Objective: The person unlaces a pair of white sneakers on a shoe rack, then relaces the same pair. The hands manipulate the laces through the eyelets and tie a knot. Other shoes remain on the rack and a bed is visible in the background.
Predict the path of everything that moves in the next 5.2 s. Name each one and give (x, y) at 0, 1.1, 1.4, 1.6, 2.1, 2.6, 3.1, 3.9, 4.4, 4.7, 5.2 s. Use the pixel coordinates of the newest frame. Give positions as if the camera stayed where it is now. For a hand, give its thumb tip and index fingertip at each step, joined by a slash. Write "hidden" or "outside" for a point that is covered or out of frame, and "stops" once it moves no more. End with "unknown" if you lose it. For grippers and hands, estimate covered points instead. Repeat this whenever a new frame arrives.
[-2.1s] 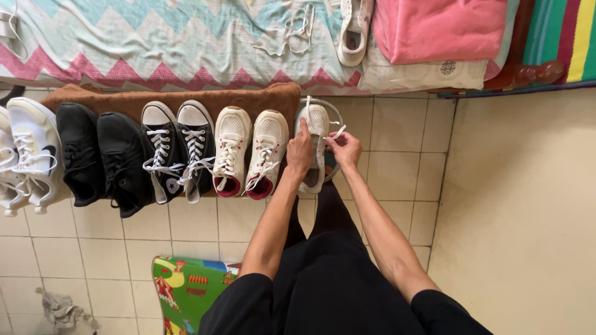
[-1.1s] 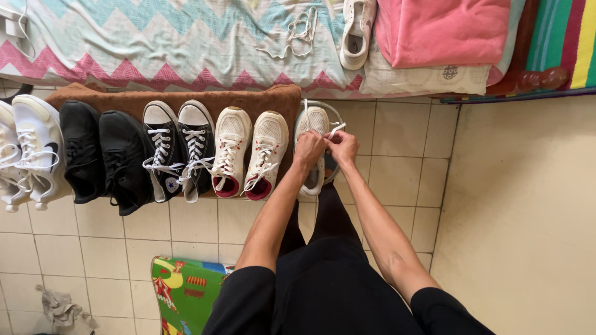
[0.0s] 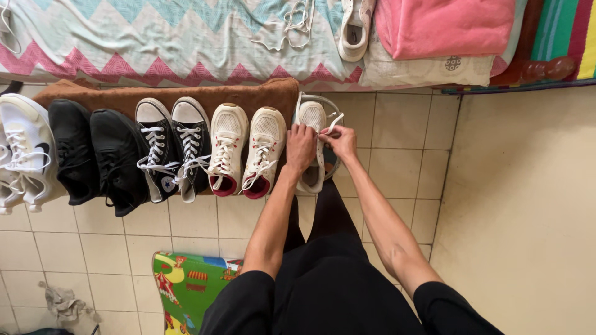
white sneaker with pale blue sole: (311, 146) (316, 153) (310, 155) (310, 155) (304, 188) (304, 188) (304, 188) (304, 188) (316, 158) stops
white shoelace: (328, 128) (314, 141) (292, 156) (336, 180) (329, 204) (321, 227) (303, 202) (349, 198) (440, 183) (384, 174) (324, 145)
left hand: (315, 138)/(312, 136) (290, 90)/(296, 94) (245, 52)/(239, 47) (324, 107)/(325, 118) (338, 166)/(329, 167) (306, 172)/(301, 161) (310, 171)/(296, 141) (315, 136)/(305, 125) (310, 148)/(307, 149) (309, 149)/(307, 153) (318, 153)/(315, 144)
right hand: (320, 137)/(324, 131) (326, 161)/(325, 160) (326, 163)/(325, 163) (321, 166)/(327, 161) (349, 194)/(350, 125) (358, 167)/(345, 150) (327, 165)/(329, 148) (419, 174)/(426, 171) outside (524, 171)/(505, 178) (322, 146)/(324, 142)

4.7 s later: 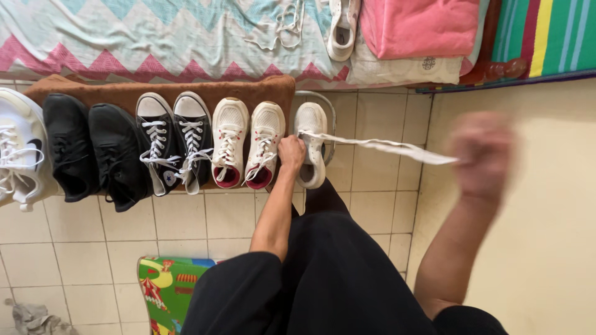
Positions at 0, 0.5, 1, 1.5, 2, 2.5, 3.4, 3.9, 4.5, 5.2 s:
white shoelace: (377, 144) (315, 132) (308, 137) (312, 135) (325, 135) (320, 135) (361, 168) (386, 175) (390, 153) (336, 136)
left hand: (300, 137)/(298, 141) (309, 140)/(306, 132) (311, 139)/(306, 138) (310, 139)/(307, 137) (306, 138)/(303, 138) (310, 137)/(305, 136) (357, 139)/(365, 113) (384, 152)/(389, 135) (317, 122)/(309, 107) (394, 215)/(393, 210)
right hand: (495, 130)/(480, 137) (313, 132)/(315, 129) (307, 130)/(309, 126) (315, 137)/(318, 136) (315, 143)/(319, 142) (324, 122)/(319, 122) (392, 155)/(362, 137) (417, 162)/(403, 100) (475, 82)/(473, 81) (365, 82)/(364, 74)

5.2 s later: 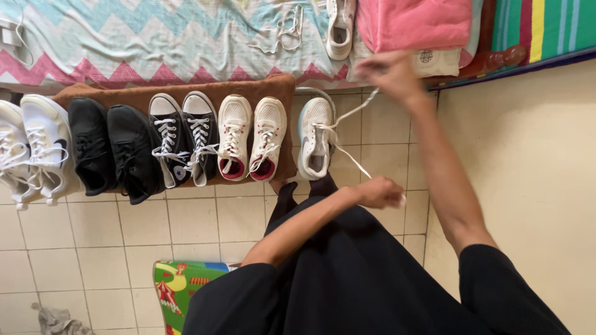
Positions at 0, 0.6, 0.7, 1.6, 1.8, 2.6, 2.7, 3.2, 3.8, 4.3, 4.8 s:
white shoelace: (335, 128) (310, 127) (312, 126) (318, 117) (319, 118) (358, 165) (353, 166) (303, 130) (311, 130) stops
left hand: (395, 206)/(394, 201) (314, 150)/(303, 140) (315, 150)/(304, 142) (307, 146)/(301, 130) (305, 146)/(300, 130) (300, 145)/(299, 127) (303, 147)/(301, 129) (307, 147)/(302, 133) (307, 134)/(304, 130) (304, 132)/(299, 128) (306, 134)/(303, 131)
right hand: (359, 73)/(358, 66) (313, 130)/(310, 128) (314, 129)/(311, 129) (308, 140)/(308, 134) (308, 137)/(309, 135) (426, 216)/(431, 218) (404, 213)/(413, 202) (311, 131)/(308, 129) (314, 137)/(315, 131) stops

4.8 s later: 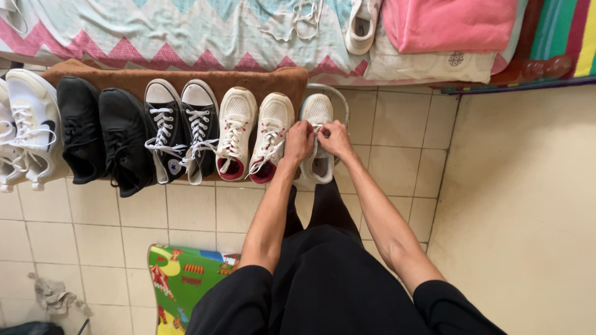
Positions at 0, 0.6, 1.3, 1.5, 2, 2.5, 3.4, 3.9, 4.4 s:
white shoelace: (318, 128) (323, 134) (306, 128) (283, 122) (347, 131) (309, 123) (301, 127) stops
left hand: (312, 132)/(309, 128) (303, 140)/(299, 127) (263, 102)/(269, 103) (181, 81)/(191, 97) (287, 123)/(287, 113) (323, 141)/(325, 130) (329, 139)/(325, 133) stops
right hand: (319, 133)/(322, 133) (333, 139)/(338, 148) (340, 133)/(341, 123) (334, 145)/(337, 147) (470, 117)/(467, 133) (400, 143)/(399, 145) (334, 130)/(334, 126) (336, 133)/(340, 130) (327, 148)/(340, 134)

